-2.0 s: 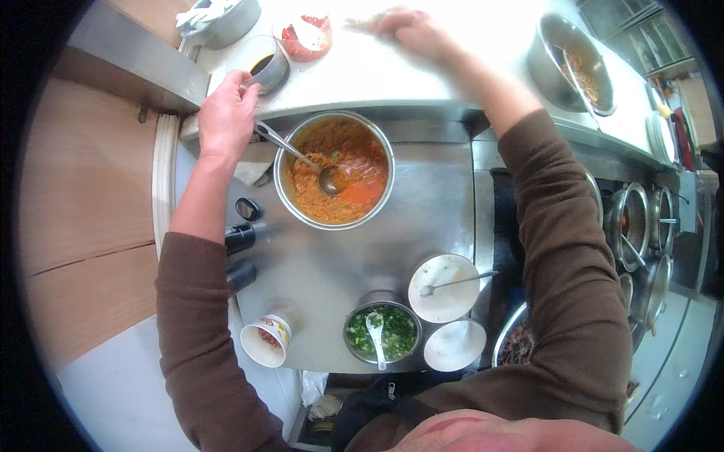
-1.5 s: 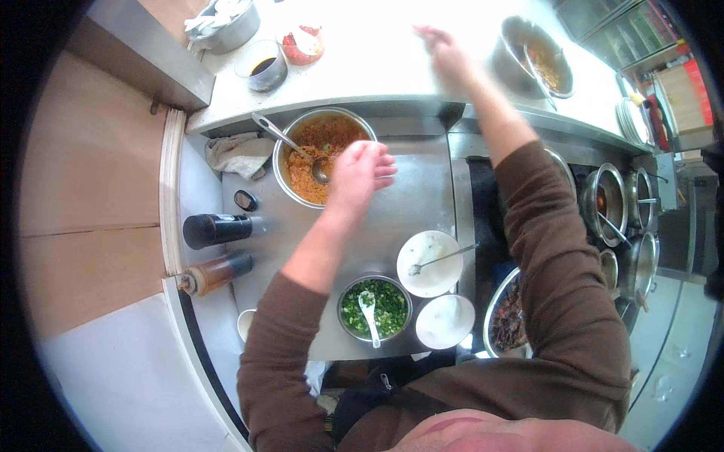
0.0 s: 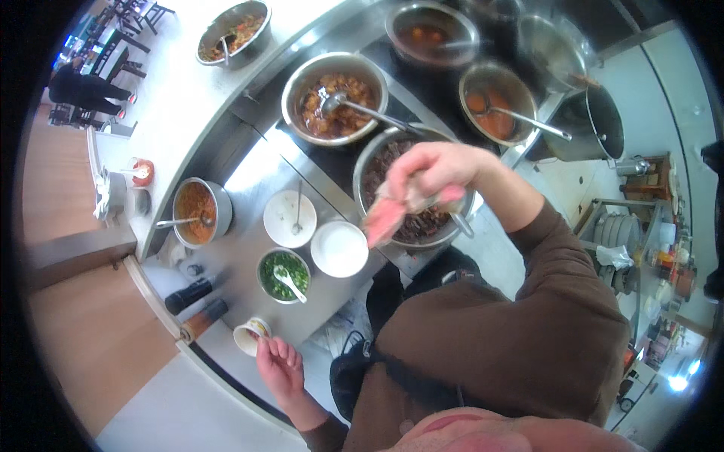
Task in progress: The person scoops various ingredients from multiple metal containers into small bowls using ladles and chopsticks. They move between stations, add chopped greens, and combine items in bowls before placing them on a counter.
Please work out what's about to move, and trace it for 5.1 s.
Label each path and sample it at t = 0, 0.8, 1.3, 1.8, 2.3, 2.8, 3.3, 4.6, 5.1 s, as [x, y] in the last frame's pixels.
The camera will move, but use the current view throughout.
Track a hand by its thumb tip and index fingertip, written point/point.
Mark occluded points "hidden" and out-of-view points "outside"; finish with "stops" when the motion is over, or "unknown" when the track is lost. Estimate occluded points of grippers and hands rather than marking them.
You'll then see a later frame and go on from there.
pink patterned cloth: [402, 211] [521, 201] [489, 186] [482, 193] [506, 219] [543, 255] [539, 295] [545, 342] [567, 367]
steel pot of chopped greens with chopsticks: hidden hidden hidden hidden [543, 383] [543, 383] [543, 383] [598, 342] [630, 329]
steel pot of minced garlic: hidden hidden hidden hidden [521, 363] [521, 363] [521, 363] [559, 361] [578, 376]
metal spoon: hidden hidden hidden hidden [524, 362] [524, 362] [524, 362] [560, 369] [579, 382]
left hand: [258, 338]/[272, 351] [347, 331]/[369, 343] [343, 328]/[359, 334] [432, 287]/[444, 285] [520, 330]/[523, 325] [550, 400]/[549, 397] [542, 395]/[537, 393] [601, 334]/[598, 332] [632, 323]/[629, 323]
right hand: [422, 196]/[400, 202] [505, 186]/[499, 183] [503, 193]/[494, 188] [498, 196]/[491, 196] [508, 218]/[501, 219] [543, 258]/[534, 260] [540, 306]/[527, 304] [542, 357]/[542, 350] [567, 377]/[565, 373]

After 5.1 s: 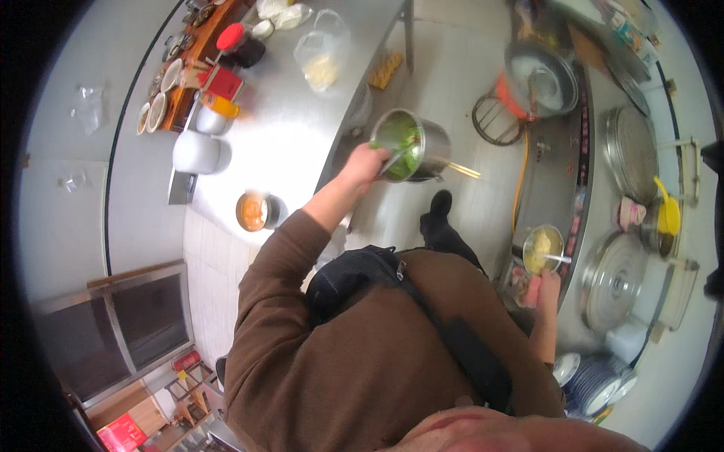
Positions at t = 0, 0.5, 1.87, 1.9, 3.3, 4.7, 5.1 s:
pink patterned cloth: [524, 287] [514, 55] outside outside outside outside outside
steel pot of chopped greens with chopsticks: [407, 146] [377, 38] outside outside outside outside outside
steel pot of minced garlic: [543, 250] [503, 18] outside outside outside outside outside
metal spoon: [554, 258] [522, 13] outside outside outside outside outside
left hand: [390, 152]/[394, 152] [359, 48]/[366, 51] outside outside outside outside outside
right hand: [544, 269]/[537, 268] [523, 34]/[522, 43] outside outside outside outside outside

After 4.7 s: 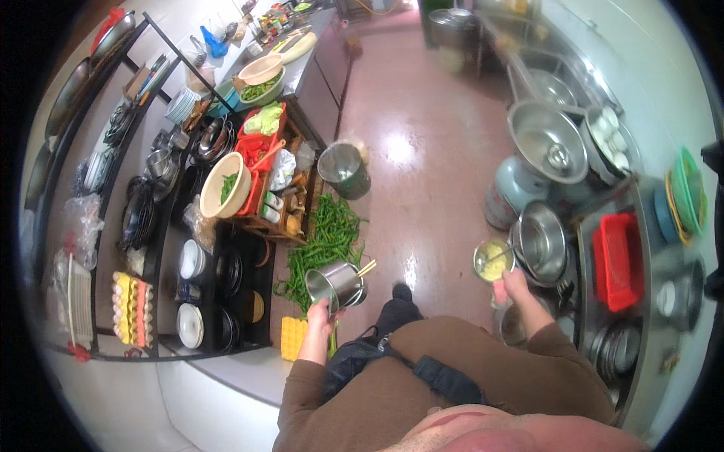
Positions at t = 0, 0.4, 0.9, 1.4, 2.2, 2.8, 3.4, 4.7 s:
pink patterned cloth: [499, 294] [489, 236] [471, 155] [449, 101] [447, 65] [435, 53] [419, 11] [315, 20]
steel pot of chopped greens with chopsticks: [335, 286] [336, 155] [344, 82] [360, 47] [418, 8] [441, 10] [437, 5] [437, 5]
steel pot of minced garlic: [493, 260] [482, 194] [462, 120] [443, 68] [443, 36] [441, 26] outside [330, 0]
metal spoon: [496, 257] [484, 187] [461, 118] [448, 62] [447, 30] [446, 19] outside outside
left hand: [328, 300]/[332, 295] [329, 177]/[333, 176] [334, 103]/[336, 104] [350, 62]/[353, 64] [413, 16]/[415, 20] [437, 17]/[437, 22] outside outside
right hand: [506, 274]/[508, 276] [489, 203]/[490, 209] [468, 122]/[472, 131] [447, 68]/[449, 76] [446, 33]/[446, 38] [440, 19]/[439, 23] outside outside

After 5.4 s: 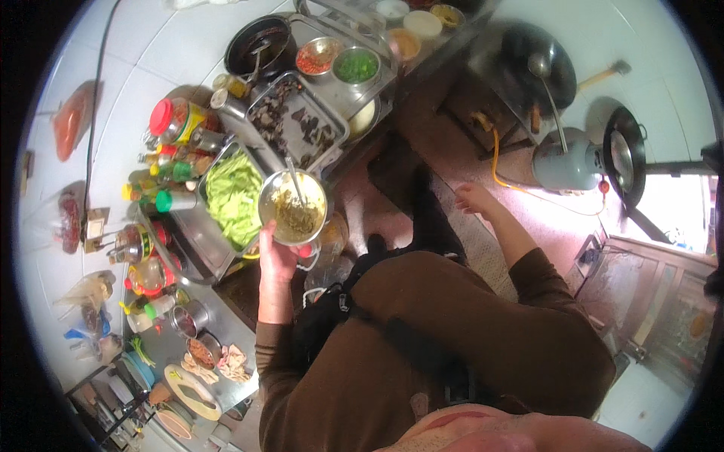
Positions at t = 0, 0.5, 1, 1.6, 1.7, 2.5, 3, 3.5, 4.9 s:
steel pot of minced garlic: [293, 207] [277, 236] [297, 266] [258, 353] [253, 353] [232, 377] stops
metal spoon: [295, 184] [265, 216] [276, 250] [251, 353] [245, 355] [236, 362] [230, 366] stops
shallow steel bowl of yellow minced seasoning: [447, 16] [447, 16] [468, 26] [394, 38] [336, 92] [245, 358] [253, 345] [249, 350] [243, 325]
left hand: [268, 223]/[280, 208] [268, 229]/[275, 222] [288, 279]/[293, 269] [265, 368]/[266, 356] [259, 370]/[261, 361] [234, 353]/[238, 353] [262, 352]/[273, 348] [237, 344]/[246, 341] [244, 327]/[239, 325]
right hand: [455, 190]/[453, 196] [462, 35]/[458, 40] [476, 44]/[481, 44] [425, 44]/[426, 46] [366, 90]/[365, 88] [248, 335]/[248, 333] [261, 326]/[270, 323] [248, 328]/[250, 327] [253, 312]/[258, 313]

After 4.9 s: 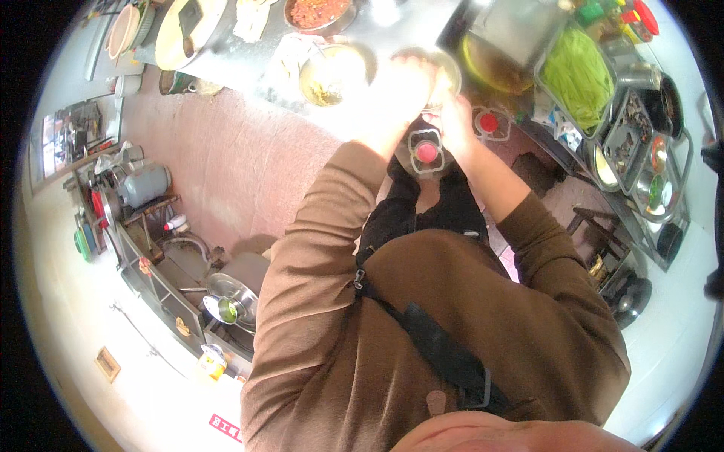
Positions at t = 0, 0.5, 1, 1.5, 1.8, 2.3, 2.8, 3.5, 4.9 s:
steel pot of minced garlic: [336, 76] [331, 77] [321, 91] [317, 67] [319, 62] [326, 46] [356, 34] [378, 8] [343, 4]
metal spoon: [321, 54] [321, 54] [337, 69] [346, 66] hidden hidden hidden hidden [352, 17]
shallow steel bowl of yellow minced seasoning: [430, 77] [397, 46] [389, 34] stops
left hand: [426, 78]/[420, 68] [307, 92]/[299, 96] [300, 98]/[298, 106] [292, 78]/[291, 85] [293, 73]/[290, 83] [302, 60]/[292, 69] [328, 42]/[317, 44] [366, 37]/[362, 37] [309, 18]/[301, 27]
right hand: [440, 86]/[431, 89] [411, 58]/[424, 53] [353, 54]/[341, 32] [346, 111]/[348, 70] [377, 83]/[370, 58] [359, 65]/[361, 52] [372, 35]/[386, 28] [417, 41]/[417, 51] [367, 25]/[365, 33]

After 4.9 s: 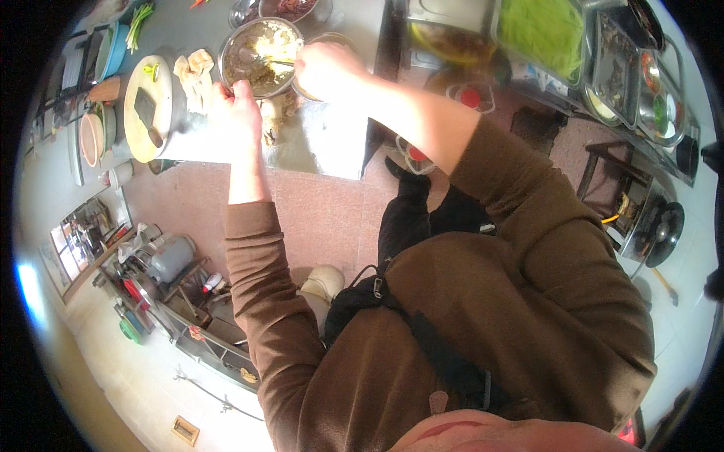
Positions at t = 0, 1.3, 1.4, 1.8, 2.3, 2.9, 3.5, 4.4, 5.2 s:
steel pot of minced garlic: [262, 56] [265, 56] [263, 57] [286, 48] [286, 43] [272, 48] [285, 48] [301, 46] [289, 44]
metal spoon: [281, 61] [282, 57] [283, 52] [293, 47] [303, 42] [312, 37] [295, 52] [317, 58] [314, 70]
left hand: [240, 83]/[238, 93] [247, 83]/[242, 94] [251, 80]/[245, 90] [288, 83]/[280, 91] [281, 77]/[279, 77] [261, 72]/[256, 80] [256, 72]/[250, 81] [284, 73]/[274, 81] [286, 75]/[282, 84]
right hand: [296, 66]/[300, 73] [301, 69]/[309, 70] [300, 53]/[305, 56] [314, 62]/[314, 65] [340, 51]/[341, 53] [331, 55]/[329, 60] [319, 67]/[323, 71] [337, 66]/[338, 73] [333, 77]/[336, 75]

